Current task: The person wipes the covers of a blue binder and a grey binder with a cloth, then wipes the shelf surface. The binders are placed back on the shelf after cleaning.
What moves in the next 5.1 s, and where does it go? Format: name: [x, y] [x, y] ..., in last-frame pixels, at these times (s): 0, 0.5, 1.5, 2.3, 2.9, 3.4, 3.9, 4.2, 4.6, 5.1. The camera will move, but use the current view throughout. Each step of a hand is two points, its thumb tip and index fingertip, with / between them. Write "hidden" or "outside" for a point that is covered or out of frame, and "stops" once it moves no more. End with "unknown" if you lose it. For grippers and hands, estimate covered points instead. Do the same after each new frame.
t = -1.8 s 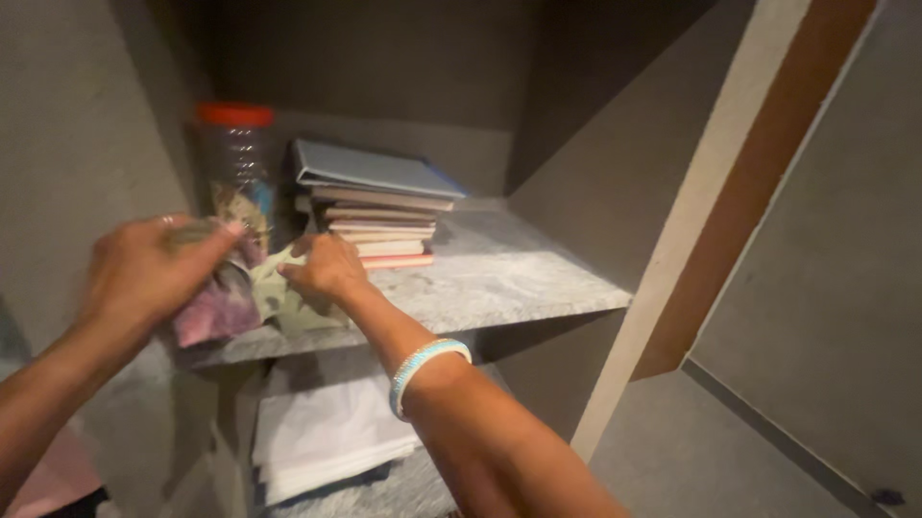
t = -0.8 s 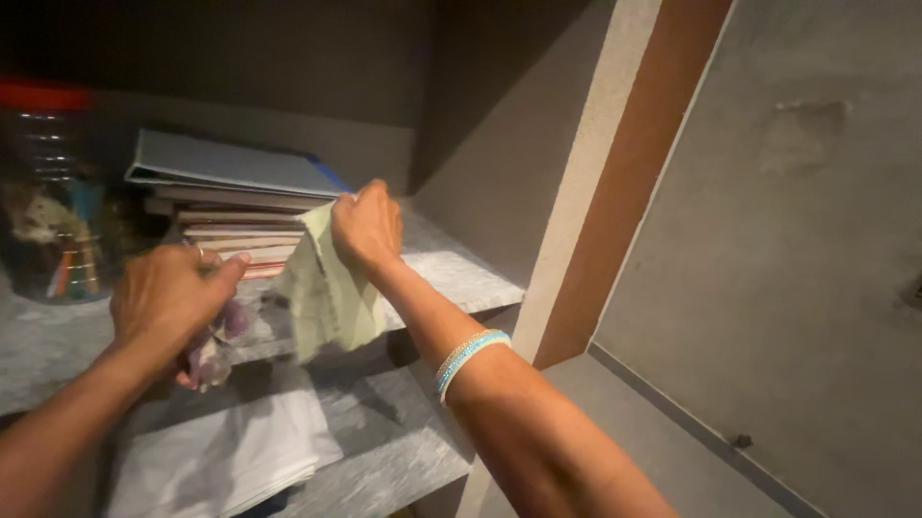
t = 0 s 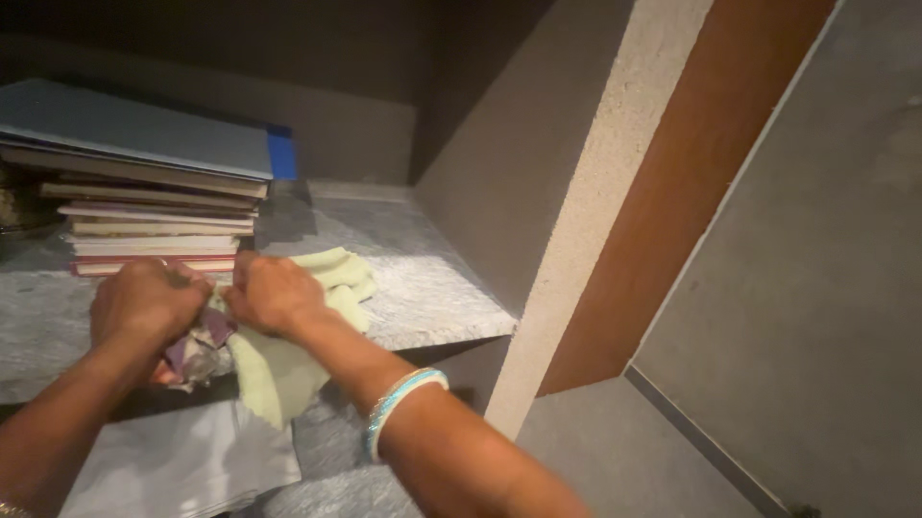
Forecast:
light green cloth: [305, 328] [329, 311] [331, 314] [344, 327] [348, 328] [352, 332] [355, 330] [364, 320] [362, 299] [358, 307]
pink patterned rag: [196, 350] [172, 359] [212, 340] [242, 326] [248, 321] [241, 320] [246, 312] [245, 313] [271, 312] [241, 322]
left hand: [205, 283]/[190, 285] [184, 296]/[170, 298] [218, 282]/[214, 273] [240, 271]/[206, 269] [249, 268]/[210, 263] [248, 269]/[203, 266] [248, 267]/[207, 262] [259, 268]/[222, 263] [274, 268]/[229, 257] [244, 269]/[203, 265]
right hand: [229, 300]/[245, 280] [248, 296]/[269, 263] [255, 305]/[253, 279] [273, 286]/[273, 260] [273, 286]/[273, 256] [272, 288]/[272, 260] [271, 283]/[270, 250] [281, 275]/[278, 249] [292, 268]/[289, 242] [289, 269]/[293, 249]

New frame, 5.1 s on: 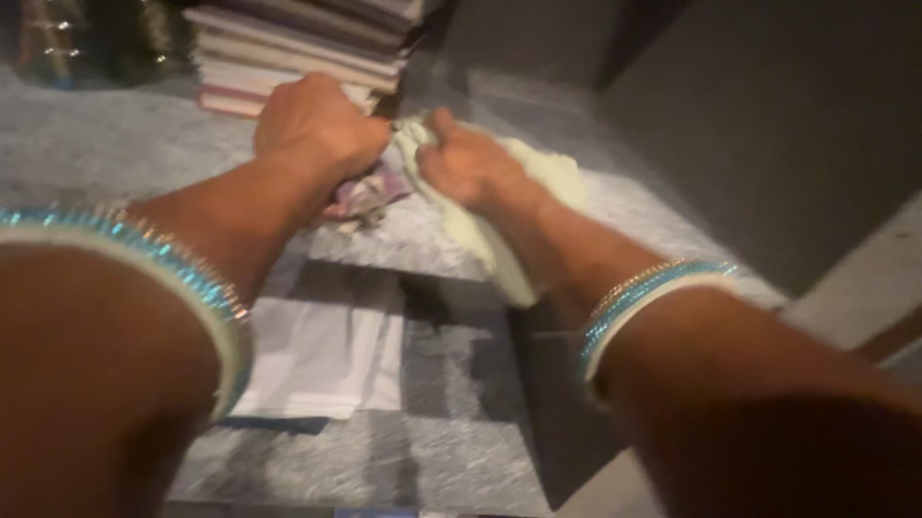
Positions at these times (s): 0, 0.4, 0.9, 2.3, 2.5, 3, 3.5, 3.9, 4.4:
light green cloth: [497, 216] [510, 225] [525, 222] [481, 131] [482, 124] [487, 122] [558, 137] [585, 151] [584, 187]
pink patterned rag: [366, 197] [318, 211] [339, 212] [432, 204] [437, 200] [444, 206] [421, 188] [410, 187] [406, 204]
left hand: [379, 130]/[337, 119] [356, 145]/[357, 146] [376, 142]/[374, 135] [436, 140]/[425, 126] [436, 127]/[424, 127] [446, 118]/[432, 135] [439, 119]/[435, 109] [448, 136]/[451, 122] [455, 132]/[455, 128]
right hand: [427, 147]/[436, 128] [416, 187]/[416, 151] [443, 155]/[458, 158] [409, 134]/[394, 106] [408, 117]/[403, 98] [438, 104]/[429, 94] [520, 117]/[527, 101] [564, 134]/[571, 141] [565, 153]/[610, 142]

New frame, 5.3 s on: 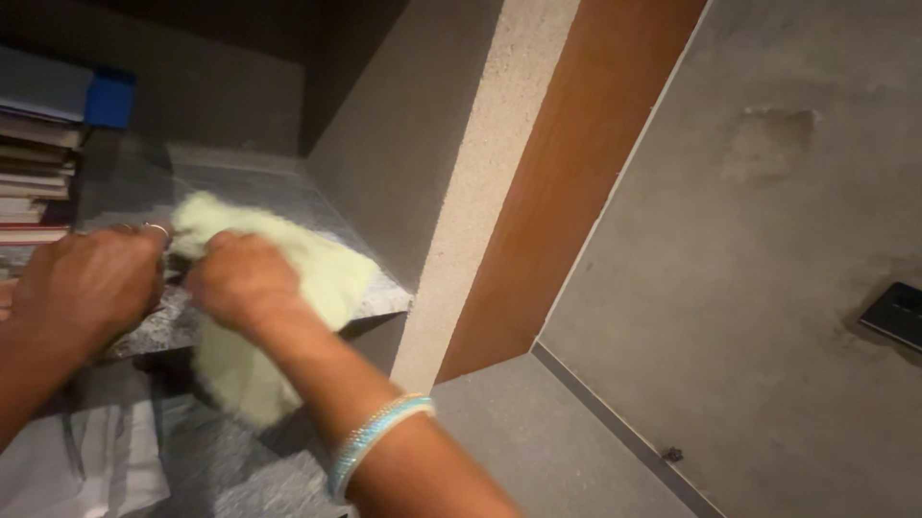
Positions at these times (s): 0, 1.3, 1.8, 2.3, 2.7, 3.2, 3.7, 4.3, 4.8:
light green cloth: [295, 288] [258, 251] [258, 212] [270, 193] [284, 193] [295, 188] [308, 218] [354, 290] [304, 279]
pink patterned rag: [151, 319] [116, 314] [144, 277] hidden hidden hidden [155, 282] [144, 303] [137, 317]
left hand: [136, 259]/[137, 255] [124, 246]/[104, 238] [154, 215]/[150, 207] [165, 201]/[151, 187] [183, 197]/[166, 183] [185, 191]/[186, 180] [163, 232]/[157, 211] [169, 297]/[157, 261] [171, 265]/[171, 265]
right hand: [205, 264]/[214, 262] [142, 239]/[157, 219] [159, 195]/[175, 181] [206, 168]/[232, 161] [235, 171]/[264, 171] [276, 193]/[287, 206] [285, 231]/[316, 225] [321, 296]/[346, 286] [304, 218]/[308, 234]

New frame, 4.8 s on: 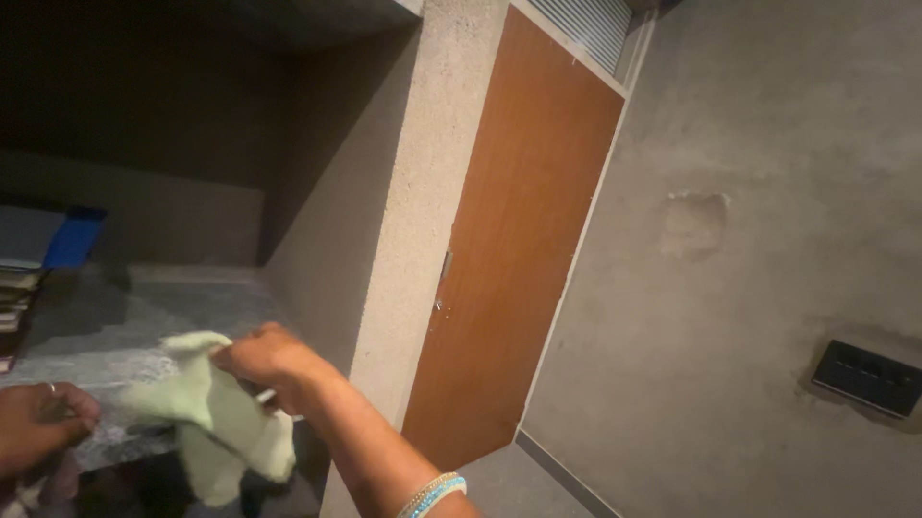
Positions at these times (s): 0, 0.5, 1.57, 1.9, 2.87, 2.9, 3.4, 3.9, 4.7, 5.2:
light green cloth: [213, 414] [126, 426] outside outside outside outside outside outside outside outside
pink patterned rag: [50, 468] [3, 490] [38, 418] [121, 372] [190, 469] [188, 470] [155, 490] [149, 448] outside outside
left hand: [96, 405]/[98, 404] [67, 339]/[83, 348] outside/[3, 282] outside outside outside outside outside outside outside
right hand: [214, 355]/[223, 367] [123, 362]/[153, 344] outside [98, 373]/[82, 317] [170, 481]/[193, 469] [167, 482]/[189, 470] [146, 504]/[169, 500] [123, 474]/[151, 466] outside outside

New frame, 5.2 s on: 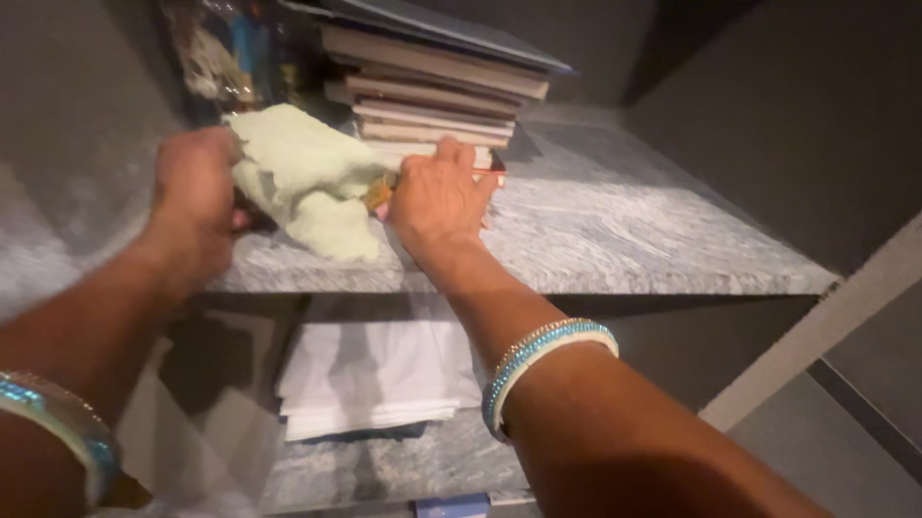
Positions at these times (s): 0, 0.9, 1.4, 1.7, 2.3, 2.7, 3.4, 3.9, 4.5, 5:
light green cloth: [305, 176] [230, 172] [254, 176] [265, 179] [261, 232] [201, 180] [75, 178] [86, 181] [161, 205] [286, 206]
pink patterned rag: [386, 194] [420, 193] [422, 194] [424, 195] [427, 197] [434, 202] [165, 229] [239, 203] [271, 225] [551, 204]
left hand: [245, 143]/[266, 146] [189, 157]/[126, 133] [207, 150]/[160, 114] [225, 151]/[181, 124] [256, 138]/[261, 166] [236, 134]/[222, 110] [133, 126]/[109, 77] [136, 127]/[115, 83] [220, 157]/[196, 131] [413, 222]/[406, 197]
right hand: [384, 210]/[407, 181] [435, 203]/[449, 195] [306, 207]/[314, 180] [298, 221]/[301, 183] [441, 216]/[440, 188] [433, 216]/[456, 210] [155, 210]/[185, 185] [246, 203]/[281, 177] [260, 231]/[283, 197] [550, 214]/[561, 209]

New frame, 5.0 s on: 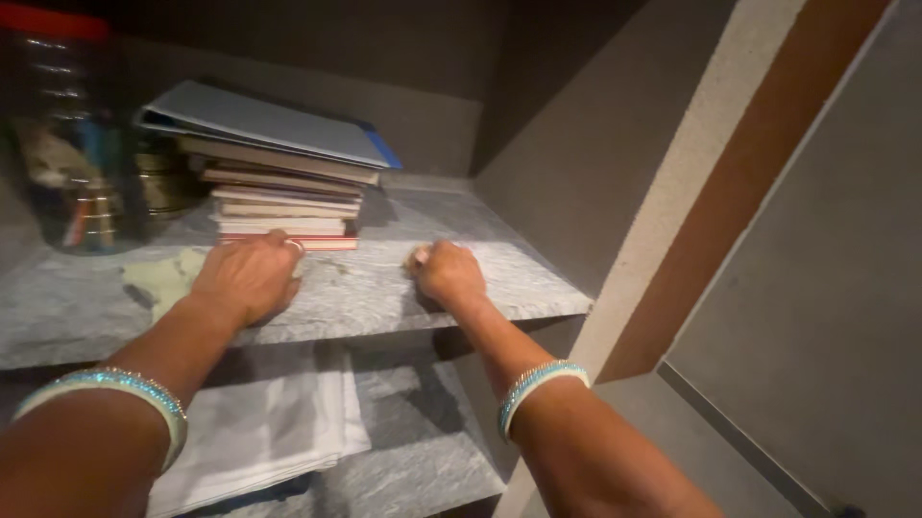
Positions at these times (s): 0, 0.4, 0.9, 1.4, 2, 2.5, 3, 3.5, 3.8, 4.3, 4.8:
light green cloth: [166, 281] [180, 286] [268, 289] [311, 288] [118, 287] [75, 341] [75, 344] [94, 285] [104, 253] stops
pink patterned rag: [419, 260] [342, 277] [519, 285] [447, 282] [207, 201] [149, 268] [163, 266] [156, 267] [196, 265] [174, 274] [187, 263]
left hand: [294, 285]/[287, 264] [302, 279]/[296, 255] [370, 286]/[369, 266] [410, 292]/[413, 245] [189, 202]/[162, 156] [111, 255]/[102, 216] [146, 286]/[144, 216] [121, 186]/[98, 117] [178, 271]/[147, 231] [63, 285]/[62, 252] [84, 318]/[94, 293]
right hand: [418, 269]/[429, 263] [357, 282]/[358, 258] [524, 299]/[534, 291] [456, 271]/[459, 258] [227, 200]/[253, 193] [173, 271]/[160, 242] [170, 309]/[157, 289] [183, 296]/[209, 284] [191, 297]/[203, 273] [192, 290]/[209, 269] [204, 295]/[216, 273]

